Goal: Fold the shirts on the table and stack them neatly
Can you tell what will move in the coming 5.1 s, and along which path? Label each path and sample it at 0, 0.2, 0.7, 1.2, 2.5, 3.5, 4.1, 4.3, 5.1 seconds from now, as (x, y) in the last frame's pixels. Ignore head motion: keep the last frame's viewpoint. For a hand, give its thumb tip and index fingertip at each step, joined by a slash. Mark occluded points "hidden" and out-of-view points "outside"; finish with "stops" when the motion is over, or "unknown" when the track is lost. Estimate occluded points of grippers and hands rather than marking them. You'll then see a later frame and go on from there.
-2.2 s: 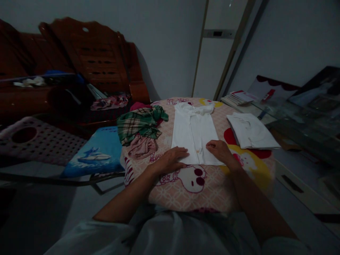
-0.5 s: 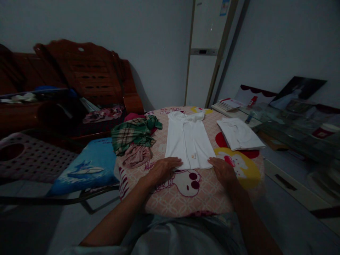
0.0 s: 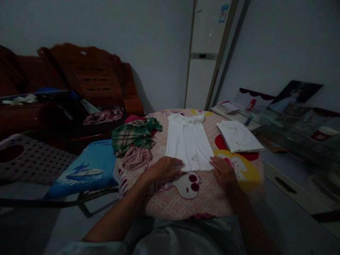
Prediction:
white shirt: (189, 141) (188, 140) (188, 140) (189, 142) (191, 147) (189, 150) stops
left hand: (181, 172)/(185, 163) (189, 166)/(193, 151) (186, 147)/(189, 140) (186, 132)/(186, 132) (185, 132)/(187, 131) (179, 126)/(181, 122) (173, 121)/(174, 120) (168, 122)/(168, 122) (169, 120)/(168, 119)
right hand: (215, 169)/(207, 164) (214, 170)/(206, 165) (206, 156)/(200, 153) (193, 134)/(191, 131) unknown

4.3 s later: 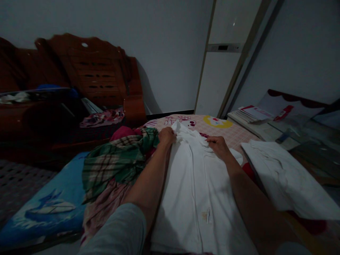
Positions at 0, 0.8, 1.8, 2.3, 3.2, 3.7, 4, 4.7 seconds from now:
left hand: (174, 135)/(173, 134) (175, 131)/(174, 129) (172, 127)/(174, 125) unknown
right hand: (209, 144)/(204, 143) (213, 141)/(207, 140) (220, 131)/(220, 128) (222, 128)/(222, 122) (206, 149)/(201, 145) (198, 157)/(194, 152) (198, 157)/(193, 152) (230, 164)/(228, 153)

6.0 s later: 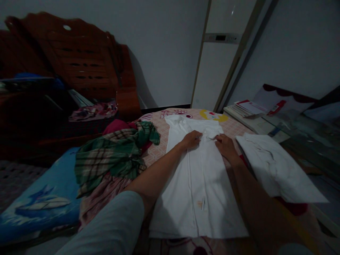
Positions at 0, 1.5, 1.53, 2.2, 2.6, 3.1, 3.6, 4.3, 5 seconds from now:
white shirt: (197, 171) (195, 164) (195, 165) (196, 173) (196, 170) (197, 170) (195, 155) (196, 176) (197, 173)
left hand: (197, 140)/(202, 135) (189, 190)/(190, 172) (190, 193)/(191, 174) (185, 236)/(197, 217) (173, 222)/(189, 211) (167, 215)/(183, 203) (174, 183)/(182, 171) (177, 203)/(180, 194) (178, 193)/(176, 182)
right hand: (217, 142)/(212, 138) (203, 188)/(201, 173) (203, 190)/(201, 174) (217, 221)/(202, 207) (229, 213)/(212, 200) (233, 209)/(221, 200) (227, 182)/(221, 169) (224, 198)/(217, 193) (229, 198)/(225, 191)

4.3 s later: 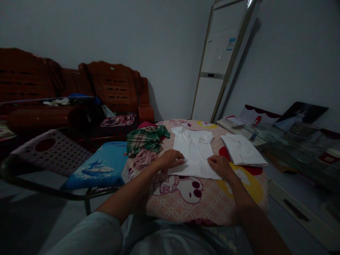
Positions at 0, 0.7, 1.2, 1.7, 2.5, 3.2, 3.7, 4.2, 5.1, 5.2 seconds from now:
white shirt: (193, 152) (194, 153) (194, 147) (192, 146) (194, 161) stops
left hand: (182, 164)/(183, 162) (182, 164)/(180, 159) (183, 144)/(186, 139) unknown
right hand: (209, 165)/(206, 164) (214, 168)/(211, 164) (212, 147)/(211, 142) (210, 167)/(205, 167) (198, 149)/(194, 149) (191, 149)/(186, 146) (192, 150)/(188, 151) (191, 150)/(187, 151) (191, 153)/(189, 154) (190, 153)/(188, 154)

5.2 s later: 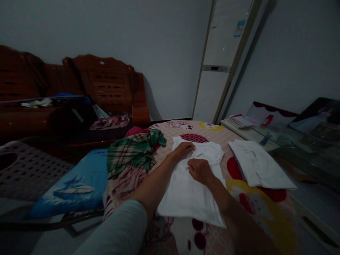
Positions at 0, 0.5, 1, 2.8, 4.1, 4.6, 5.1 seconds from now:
right hand: (191, 167)/(188, 167) (188, 163)/(186, 162) (187, 167)/(185, 165) (231, 151)/(230, 151) (220, 152)/(220, 152) (218, 145)/(215, 142) (217, 142)/(214, 141)

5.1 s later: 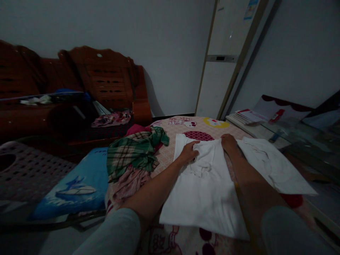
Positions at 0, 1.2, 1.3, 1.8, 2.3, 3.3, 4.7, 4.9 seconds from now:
left hand: (196, 153)/(199, 142) (187, 146)/(190, 138) (185, 144)/(188, 137) (187, 147)/(189, 141) (186, 145)/(188, 142) (199, 158)/(203, 153) (186, 185)/(193, 181) (185, 186)/(197, 179)
right hand: (223, 140)/(219, 139) (214, 152)/(211, 149) (215, 153)/(212, 151) (205, 165)/(204, 166) (204, 171)/(203, 174) (204, 170)/(204, 175) (220, 187)/(215, 182) (220, 188)/(212, 181)

